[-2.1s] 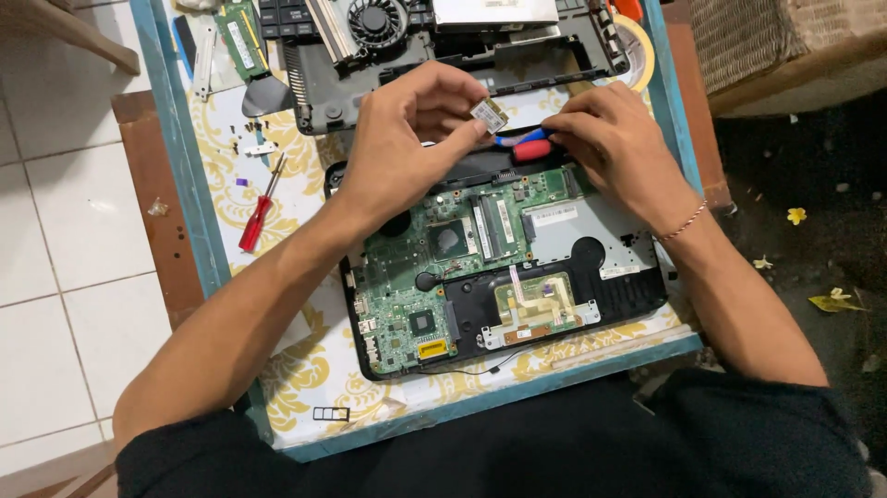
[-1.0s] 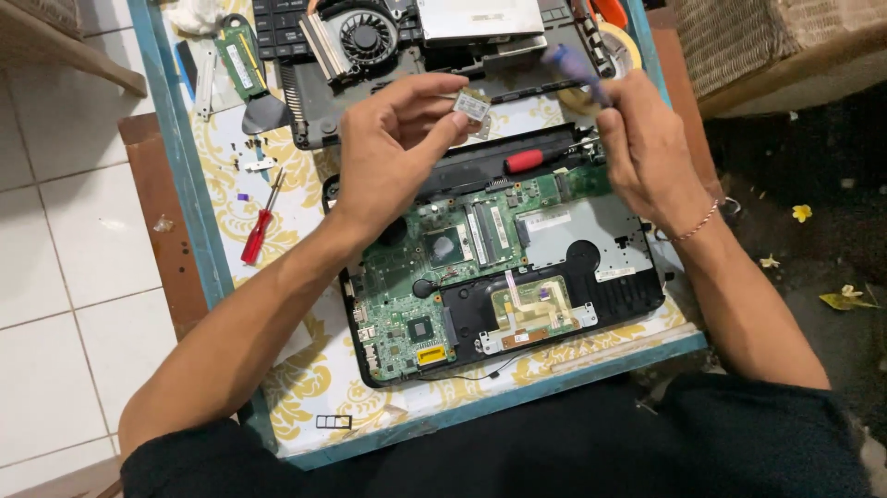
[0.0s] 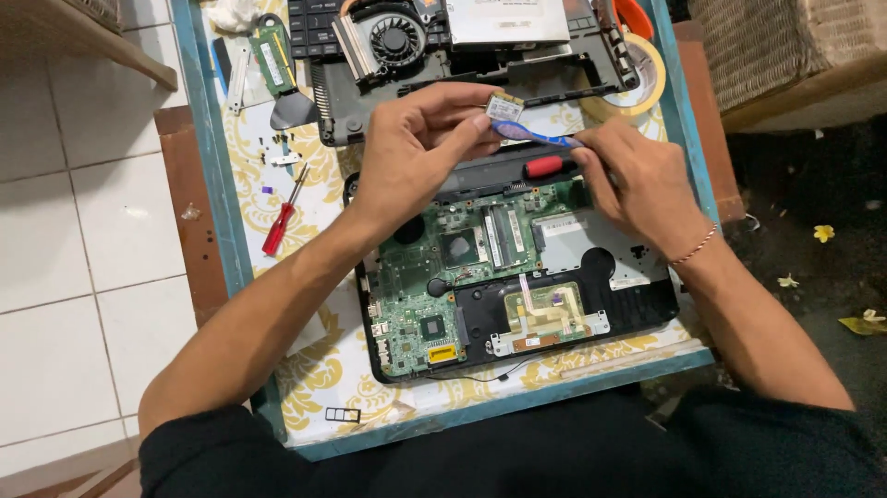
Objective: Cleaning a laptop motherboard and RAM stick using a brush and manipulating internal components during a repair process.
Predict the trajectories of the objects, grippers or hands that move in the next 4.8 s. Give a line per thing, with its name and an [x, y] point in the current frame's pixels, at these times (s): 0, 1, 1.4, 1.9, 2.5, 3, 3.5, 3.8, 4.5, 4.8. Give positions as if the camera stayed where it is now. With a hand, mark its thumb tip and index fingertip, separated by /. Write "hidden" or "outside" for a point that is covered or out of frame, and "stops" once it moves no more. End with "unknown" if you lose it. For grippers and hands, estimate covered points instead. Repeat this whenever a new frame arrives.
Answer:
small green wireless card with white label: [504, 108] [494, 123] [512, 131] [558, 175] [516, 132] [499, 112] [500, 116] [490, 114] [490, 112] [503, 131]
blue toothbrush: [560, 141] [574, 137] [622, 93] [607, 111] [576, 118] [559, 140] [557, 141] [581, 116] [560, 149] [603, 101]
left hand: [486, 123]/[496, 95] [483, 130]/[482, 93] [490, 138]/[490, 96] [524, 190]/[554, 161] [495, 144]/[505, 114] [485, 127]/[490, 109] [485, 129]/[492, 109] [479, 124]/[484, 104] [478, 123]/[485, 101] [491, 137]/[498, 109]
right hand: [577, 150]/[578, 149] [589, 148]/[587, 148] [615, 127]/[611, 136] [553, 168]/[552, 149] [588, 141]/[576, 130] [569, 149]/[569, 142] [565, 154]/[564, 147] [584, 137]/[581, 133] [573, 154]/[570, 146] [602, 135]/[595, 136]

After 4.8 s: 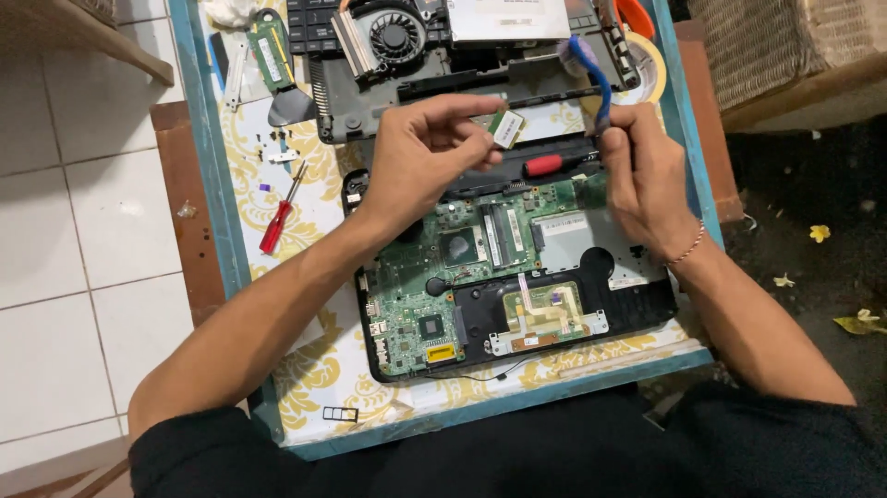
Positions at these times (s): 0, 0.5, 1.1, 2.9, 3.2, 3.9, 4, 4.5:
small green wireless card with white label: [506, 129] [537, 173] [487, 102] [269, 55] [268, 58] [265, 65] stops
blue toothbrush: [606, 100] [567, 128] [552, 150] [570, 133] [599, 114] [555, 164] [553, 159] [526, 164]
screwdriver with thick red and black handle: [552, 165] [552, 165] [552, 165] [552, 165] [552, 165] [548, 167] [549, 155] [522, 157]
left hand: [492, 134]/[500, 107] [529, 181]/[537, 147] [485, 119]/[481, 93] [233, 52]/[245, 41] outside/[246, 11] [455, 99]/[455, 81] [462, 107]/[460, 91] [475, 139]/[487, 141]
right hand: [604, 134]/[598, 135] [549, 164]/[558, 174] [562, 158]/[554, 160] [575, 142]/[579, 147] [599, 126]/[593, 130] [566, 166]/[565, 147] [563, 161]/[567, 142] [541, 158]/[532, 140]

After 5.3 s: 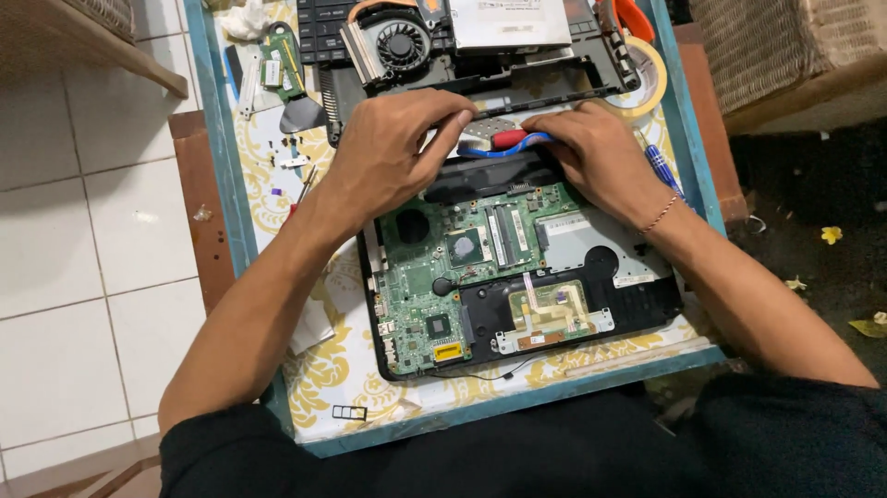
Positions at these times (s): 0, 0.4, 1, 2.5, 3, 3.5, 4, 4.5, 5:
blue toothbrush: [521, 144] [638, 109] [616, 120] [563, 193] [548, 183] [538, 181] stops
left hand: [469, 117]/[476, 112] [469, 121]/[476, 114] [450, 132]/[446, 136] [434, 211]/[443, 209] [442, 213]/[445, 212] [449, 216]/[444, 215] [454, 213]/[445, 215] [462, 203]/[437, 194] [464, 201]/[437, 191]
right hand: [543, 148]/[525, 122] [625, 118]/[613, 107] [608, 131]/[620, 131] [558, 190]/[552, 173] [559, 180]/[558, 175] [555, 176]/[557, 176] [549, 171]/[553, 174] [552, 172]/[555, 168] [553, 173]/[556, 166]

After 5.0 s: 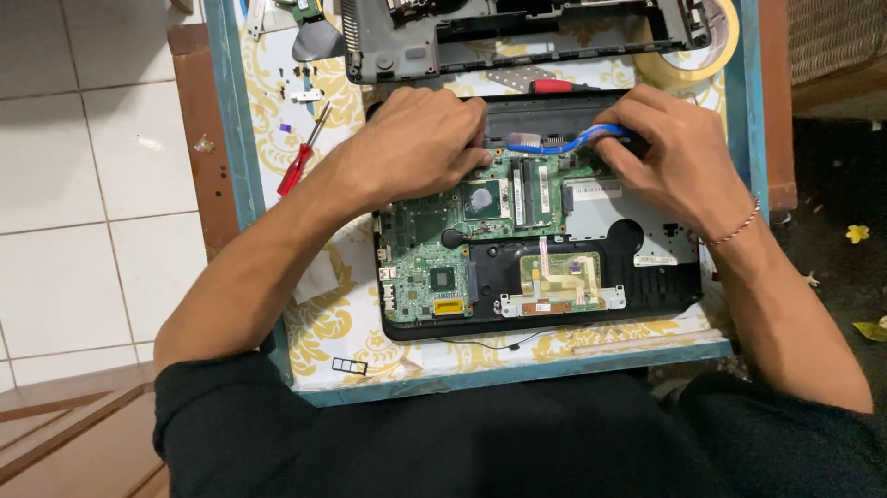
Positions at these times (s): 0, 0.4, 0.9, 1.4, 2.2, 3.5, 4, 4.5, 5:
blue toothbrush: [581, 138] [578, 148] [572, 153] [588, 147] [607, 140] [625, 110] [759, 33] [740, 40] [734, 46]
green laptop motherboard: [486, 209] [488, 209] [485, 209] [495, 207] [508, 208] [499, 190] [508, 187] stops
left hand: [491, 158]/[462, 143] [490, 157]/[461, 145] [490, 156]/[462, 146] [497, 155]/[471, 141] [512, 117]/[490, 132] [507, 155]/[497, 130] [513, 191]/[515, 118] [514, 230]/[520, 123] [521, 218]/[523, 117]
right hand: [595, 136]/[598, 128] [579, 153]/[594, 134] [583, 209]/[579, 136] [598, 183]/[597, 132] [609, 185]/[612, 130] [636, 104]/[635, 98] [739, 39]/[722, 57] [728, 39]/[715, 65] [724, 50]/[712, 66]

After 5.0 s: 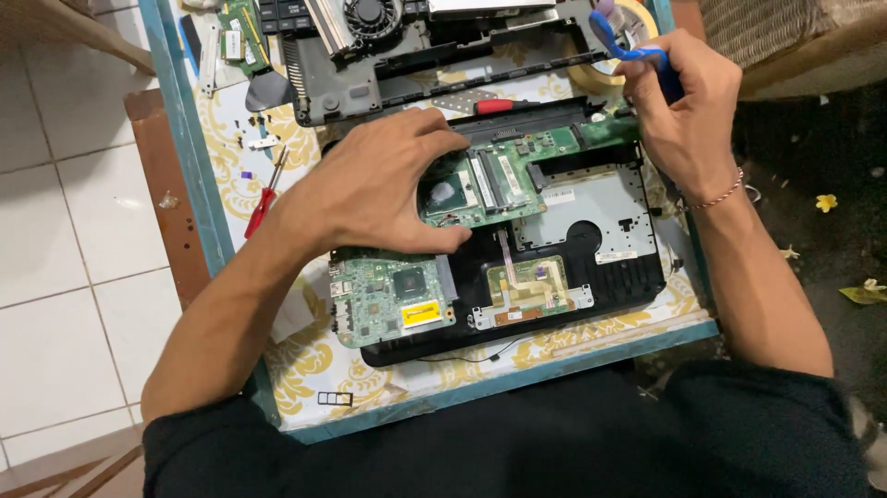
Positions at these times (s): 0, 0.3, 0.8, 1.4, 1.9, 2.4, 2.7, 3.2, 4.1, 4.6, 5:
blue toothbrush: [640, 55] [652, 52] [627, 68] [615, 74] [613, 74] [611, 75] [609, 77] [601, 78] [583, 93] [575, 100] [568, 106]
green laptop motherboard: [449, 205] [449, 206] [464, 221] [459, 224] [460, 215] stops
left hand: [468, 235]/[463, 141] [465, 239]/[468, 141] [475, 256]/[477, 158] [455, 238]/[449, 240] [460, 238]/[459, 233] [471, 237]/[459, 241] [467, 231]/[455, 243] [464, 237]/[459, 228] [450, 241]/[465, 221] [438, 240]/[463, 224] [444, 237]/[459, 233]
right hand: [630, 60]/[628, 75] [644, 59]/[634, 71] [620, 70]/[617, 81] [611, 67]/[612, 86] [609, 71]/[614, 85] [611, 73]/[610, 88] [611, 75]/[609, 90] [604, 77]/[604, 91] [587, 93]/[590, 99] [579, 107]/[581, 113] [576, 114]/[576, 116]

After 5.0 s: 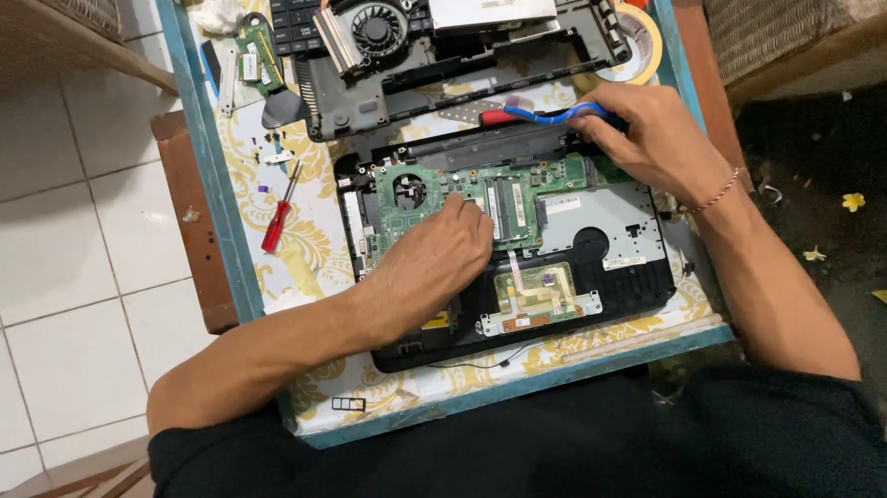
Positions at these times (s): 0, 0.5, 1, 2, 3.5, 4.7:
blue toothbrush: [570, 112] [570, 112] [569, 112] [572, 111] [530, 163] [514, 155]
green laptop motherboard: [468, 221] [469, 221] [469, 221] [469, 224] [449, 236] [459, 228]
left hand: [450, 243]/[464, 239] [452, 238]/[467, 234] [455, 236]/[463, 240] [439, 237]/[443, 243] [482, 187]/[480, 185] [472, 165]/[485, 160]
right hand: [577, 120]/[578, 121] [578, 119]/[580, 122] [578, 118]/[580, 122] [577, 117]/[578, 122] [528, 158]/[516, 165] [513, 166]/[506, 160]

